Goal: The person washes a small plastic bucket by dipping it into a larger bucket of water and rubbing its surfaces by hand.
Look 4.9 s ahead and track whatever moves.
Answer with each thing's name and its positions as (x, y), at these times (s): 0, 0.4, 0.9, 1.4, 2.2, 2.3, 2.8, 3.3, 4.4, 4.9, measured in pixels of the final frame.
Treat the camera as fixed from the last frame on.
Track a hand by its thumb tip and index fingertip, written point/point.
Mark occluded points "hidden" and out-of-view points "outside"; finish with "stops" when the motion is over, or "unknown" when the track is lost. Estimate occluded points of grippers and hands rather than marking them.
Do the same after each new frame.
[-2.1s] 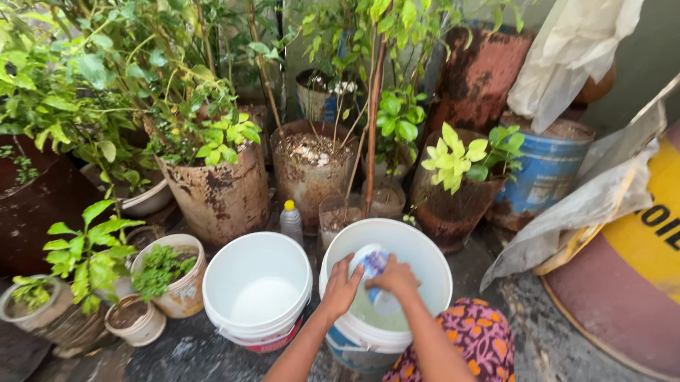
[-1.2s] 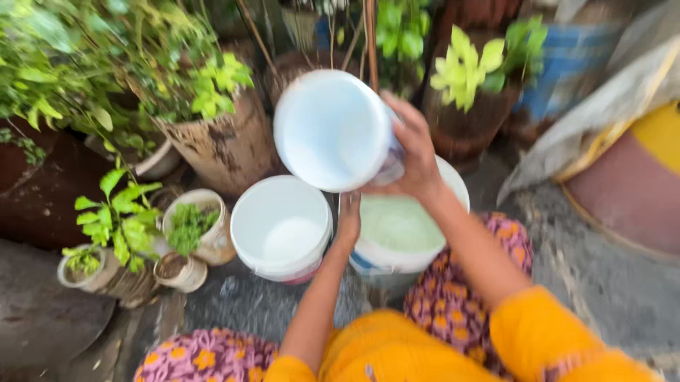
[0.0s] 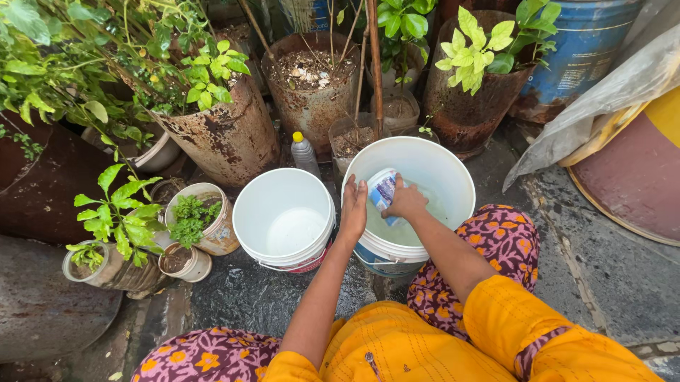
small white plastic tub with blue and purple label: (387, 195) (388, 197) (383, 194) (390, 178) (267, 79) (247, 63) (396, 169) (389, 191) (419, 114) (284, 30)
left hand: (361, 183)/(351, 175) (362, 184)/(351, 176) (362, 183)/(350, 176) (358, 183)/(348, 175) (257, 107)/(207, 87) (262, 125)/(219, 111) (320, 168)/(293, 158) (389, 195)/(367, 173) (358, 169)/(338, 146) (304, 126)/(281, 111)
right hand: (383, 219)/(400, 173) (379, 212)/(403, 171) (381, 219)/(394, 172) (386, 198)/(408, 153) unknown

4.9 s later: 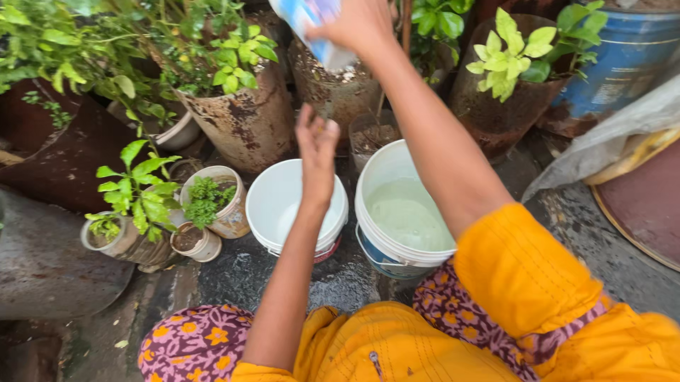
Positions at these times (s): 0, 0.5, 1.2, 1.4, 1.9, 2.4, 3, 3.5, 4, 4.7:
small white plastic tub with blue and purple label: (316, 23) (429, 173) (405, 181) (411, 176) (488, 101) (305, 51) (429, 176) (407, 193) (428, 173) hidden
left hand: (329, 125)/(306, 107) (386, 183)/(382, 172) (398, 186)/(386, 174) (394, 182)/(381, 171) (398, 153)/(369, 110) (294, 131)/(272, 108) (404, 187)/(393, 172) (402, 188)/(390, 174) (401, 184)/(387, 170) (391, 183)/(378, 170)
right hand: (310, 36)/outside (420, 180)/(444, 143) (402, 202)/(421, 159) (407, 195)/(428, 150) (442, 146)/(540, 95) (304, 80)/(331, 23) (418, 188)/(445, 150) (405, 220)/(418, 172) (419, 192)/(447, 148) unknown

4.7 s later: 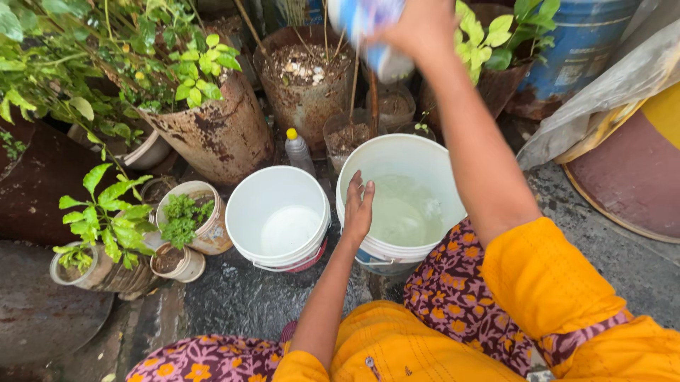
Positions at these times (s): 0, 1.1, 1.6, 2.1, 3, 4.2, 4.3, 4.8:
small white plastic tub with blue and purple label: hidden (407, 155) (401, 149) (395, 143) (394, 194) (409, 164) (410, 162) (395, 196)
left hand: (371, 181)/(358, 169) (396, 163)/(364, 143) (347, 123)/(323, 99) (358, 155)/(336, 137) (385, 190)/(365, 171) (384, 188)/(365, 171) (385, 188)/(366, 172) (386, 187)/(374, 179)

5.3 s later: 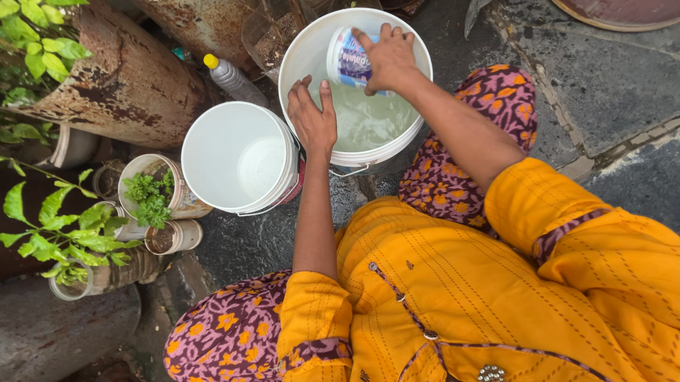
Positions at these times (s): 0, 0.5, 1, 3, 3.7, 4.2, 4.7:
small white plastic tub with blue and purple label: (355, 60) (346, 26) (353, 22) hidden (338, 79) (233, 45) outside
left hand: (324, 83)/(307, 78) (320, 83)/(295, 71) (345, 88)/(314, 74) (293, 85)/(294, 83) (306, 90)/(298, 88) (261, 87)/(234, 65) (83, 110)/(64, 89)
right hand: (370, 95)/(355, 28) (356, 37)/outside (352, 38)/outside unknown

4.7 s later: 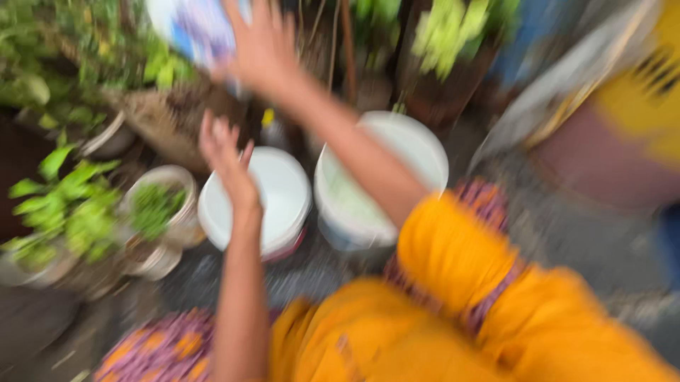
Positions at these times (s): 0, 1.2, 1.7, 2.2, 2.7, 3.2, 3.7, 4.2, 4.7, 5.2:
small white plastic tub with blue and purple label: (202, 30) (366, 184) (374, 163) (369, 93) (32, 100) (306, 134) (374, 187) (374, 178) (388, 106) outside
left hand: (221, 133)/(206, 116) (343, 162)/(335, 155) (353, 166)/(340, 157) (305, 157)/(284, 136) (88, 183)/(93, 177) (247, 182)/(254, 173) (355, 171)/(337, 159) (347, 171)/(331, 166) (327, 158)/(330, 150) (260, 148)/(266, 128)
right hand: (200, 53)/outside (369, 208)/(375, 161) (370, 179)/(391, 140) (352, 148)/(416, 75) (65, 149)/(33, 43) (309, 162)/(323, 99) (367, 203)/(383, 163) (368, 191)/(387, 150) (377, 145)/(430, 86) (207, 20)/outside

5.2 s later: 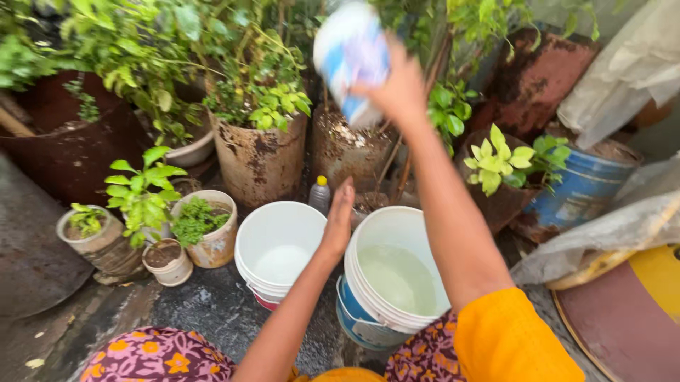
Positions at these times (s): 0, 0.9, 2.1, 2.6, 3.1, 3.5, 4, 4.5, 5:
small white plastic tub with blue and purple label: (353, 62) (414, 263) (454, 194) (329, 100) (420, 218) (413, 264) (420, 220) (458, 177) (231, 68)
left hand: (346, 190)/(350, 177) (395, 230)/(396, 230) (403, 216)/(394, 189) (316, 163)/(305, 160) (388, 216)/(373, 211) (407, 233)/(388, 233) (419, 229)/(391, 218) (446, 246)/(408, 148) (256, 124)/(199, 92)
right hand: (351, 91)/(393, 40) (406, 267)/(428, 240) (438, 222)/(490, 189) (331, 139)/(347, 72) (411, 224)/(440, 198) (403, 271)/(424, 250) (420, 233)/(445, 218) (442, 235)/(494, 194) (349, 216)/(361, 178)

